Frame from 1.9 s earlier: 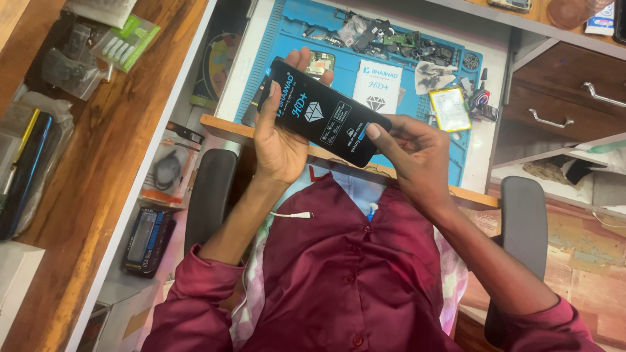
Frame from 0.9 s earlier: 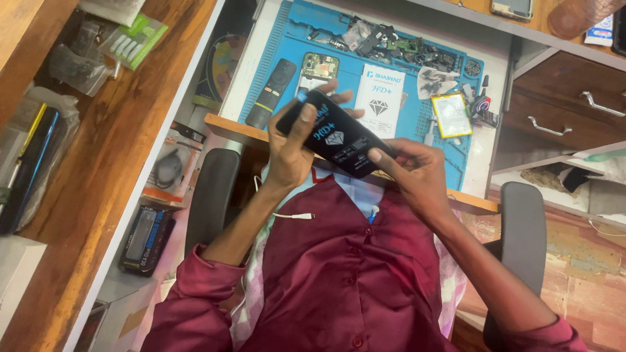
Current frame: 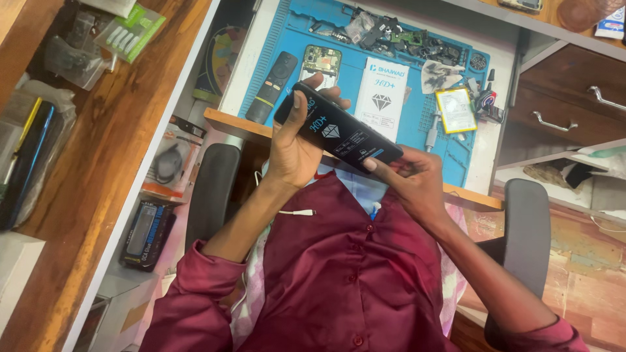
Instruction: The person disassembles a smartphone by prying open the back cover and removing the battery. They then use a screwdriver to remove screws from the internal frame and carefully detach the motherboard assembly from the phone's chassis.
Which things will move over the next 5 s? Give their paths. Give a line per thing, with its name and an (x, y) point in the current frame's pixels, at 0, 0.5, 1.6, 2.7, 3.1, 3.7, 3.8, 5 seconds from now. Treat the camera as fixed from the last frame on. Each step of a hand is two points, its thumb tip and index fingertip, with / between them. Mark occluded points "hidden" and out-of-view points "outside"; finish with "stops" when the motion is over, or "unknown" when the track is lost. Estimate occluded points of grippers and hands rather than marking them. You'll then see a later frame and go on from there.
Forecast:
phone display and frame assembly: (338, 130) (347, 131) (338, 135) (360, 153) (359, 153) (357, 154) stops
left hand: (296, 98)/(319, 79) (296, 110)/(308, 77) (290, 106)/(350, 81) (342, 137)/(378, 122) (339, 138)/(377, 128) (339, 135)/(374, 119) (339, 135)/(369, 120) (325, 118)/(383, 123)
right hand: (369, 162)/(371, 155) (379, 164)/(384, 148) (354, 189)/(354, 165) (365, 170)/(376, 146) (363, 169)/(368, 141) (361, 170)/(365, 140) (361, 170)/(364, 140) (364, 177)/(410, 99)

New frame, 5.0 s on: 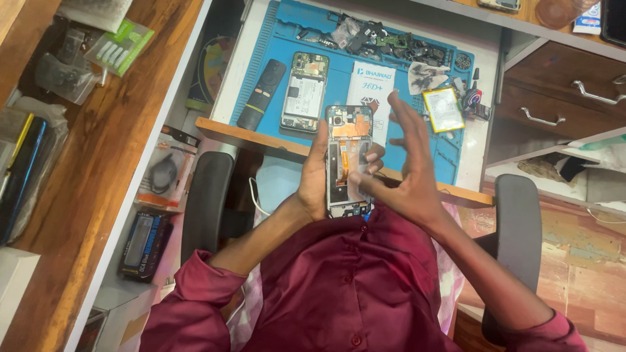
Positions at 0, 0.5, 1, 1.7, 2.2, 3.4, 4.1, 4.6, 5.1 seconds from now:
phone display and frame assembly: (349, 161) (361, 172) (366, 176) (370, 179) (366, 179) (365, 179) (347, 159) (338, 153) (334, 151)
left hand: (315, 123)/(371, 125) (332, 132)/(392, 129) (344, 136)/(401, 156) (348, 141)/(407, 154) (342, 134)/(405, 134) (342, 136)/(400, 133) (311, 124)/(385, 143) (299, 127)/(347, 94) (291, 120)/(351, 90)
right hand: (355, 179)/(396, 102) (352, 185)/(395, 101) (364, 172)/(378, 122) (371, 168)/(368, 157) (369, 165)/(371, 152) (368, 164)/(367, 155) (385, 142)/(397, 112) (365, 157)/(376, 132) (367, 157)/(368, 152)

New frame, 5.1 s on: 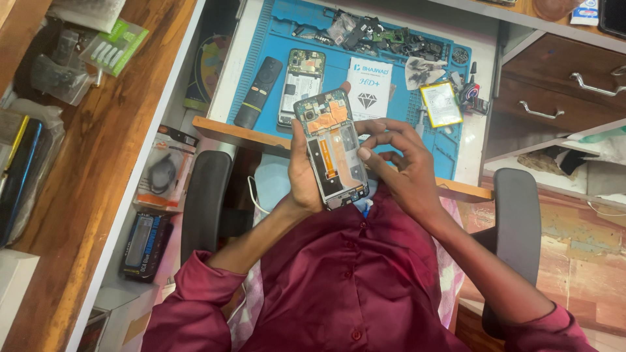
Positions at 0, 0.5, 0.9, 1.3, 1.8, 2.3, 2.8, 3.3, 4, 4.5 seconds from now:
phone display and frame assembly: (332, 149) (337, 154) (343, 158) (344, 161) (341, 158) (317, 140) (323, 140) (327, 148) (318, 137) (325, 148)
small flat pry blade: (392, 92) (392, 92) (392, 92) (392, 92) (392, 92) (392, 92) (392, 92) (391, 101) (362, 153) (358, 155)
left hand: (287, 118)/(347, 87) (297, 131)/(362, 115) (315, 154)/(364, 125) (321, 149)/(369, 124) (305, 142)/(365, 128) (274, 111)/(327, 82) (282, 111)/(327, 79) (286, 109)/(345, 88) (276, 133)/(317, 78) (288, 149)/(326, 95)
right hand: (364, 154)/(366, 149) (359, 160)/(368, 145) (355, 163)/(367, 142) (355, 162)/(365, 147) (363, 153)/(379, 144) (468, 119)/(476, 112) (408, 118)/(412, 101) (385, 109)/(397, 93) (372, 162)/(376, 153) (365, 164)/(370, 157)

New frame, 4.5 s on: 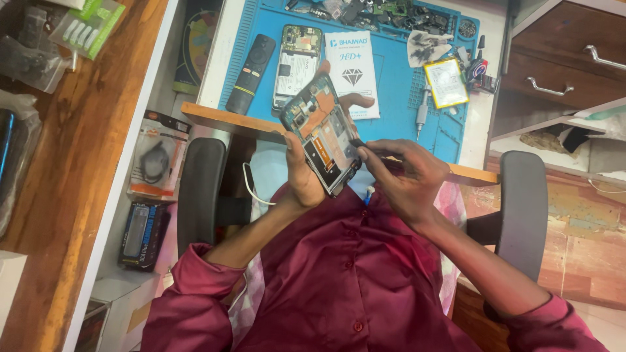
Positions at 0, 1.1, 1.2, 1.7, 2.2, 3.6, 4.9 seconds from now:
phone display and frame assembly: (322, 135) (320, 135) (318, 135) (316, 132) (316, 132) (345, 147) (346, 149)
small flat pry blade: (357, 144) (358, 153) (356, 153) (354, 151) (365, 150) (370, 146) (368, 140)
left hand: (281, 137)/(322, 76) (282, 139)/(338, 96) (281, 139)/(341, 107) (271, 130)/(337, 99) (268, 125)/(335, 93) (316, 147)/(359, 90) (315, 126)/(386, 121)
right hand: (365, 151)/(370, 143) (362, 160)/(370, 157) (360, 162)/(369, 160) (360, 158)/(366, 152) (368, 157)/(376, 153) (366, 153)/(376, 148) (370, 142)/(375, 136)

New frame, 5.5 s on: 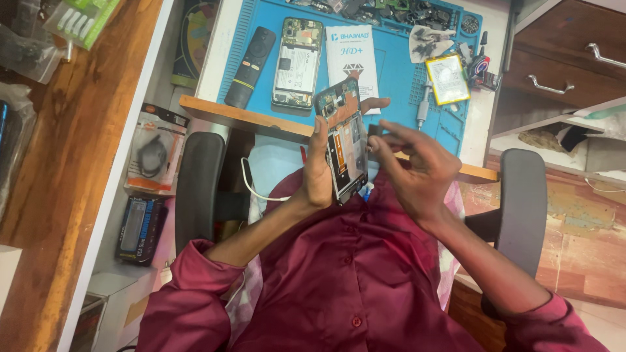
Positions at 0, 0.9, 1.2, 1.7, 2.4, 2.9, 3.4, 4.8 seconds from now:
small flat pry blade: (375, 131) (366, 136) stops
left hand: (312, 117)/(356, 82) (316, 130)/(357, 82) (303, 124)/(348, 79) (292, 119)/(337, 74) (282, 114)/(341, 73) (284, 111)/(341, 73) (285, 113)/(341, 74) (300, 126)/(350, 85)
right hand: (376, 138)/(385, 117) (373, 144)/(374, 137) (368, 146)/(370, 135) (369, 144)/(370, 135) (369, 148)/(376, 143) (369, 148)/(372, 142) stops

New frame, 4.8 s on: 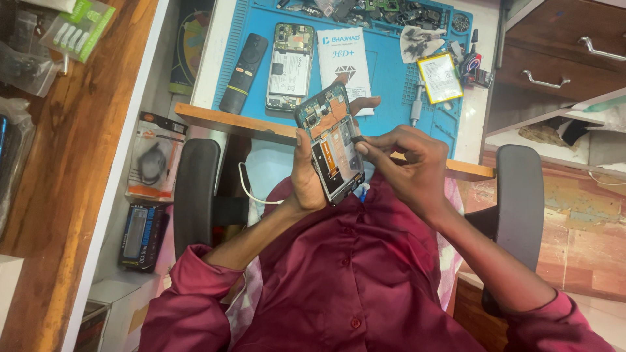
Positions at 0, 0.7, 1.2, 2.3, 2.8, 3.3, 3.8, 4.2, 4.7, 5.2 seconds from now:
phone display and frame assembly: (331, 143) (333, 144) (334, 146) (334, 144) (334, 145) (347, 154) (344, 153) (345, 155) (331, 146) (333, 146)
left hand: (293, 130)/(343, 87) (297, 135)/(350, 92) (299, 136)/(354, 88) (297, 127)/(362, 102) (304, 138)/(356, 97) (333, 173)/(361, 97) (325, 167)/(361, 96) (331, 170)/(361, 102) (294, 147)/(363, 111) (296, 148)/(369, 120)
right hand: (362, 146)/(366, 139) (363, 149)/(366, 147) (367, 151)/(367, 149) (368, 151)/(369, 146) (364, 148)/(367, 141) (363, 154)/(371, 158) (363, 153)/(374, 156) (367, 153)/(377, 157) (368, 148)/(371, 142) (363, 150)/(367, 141)

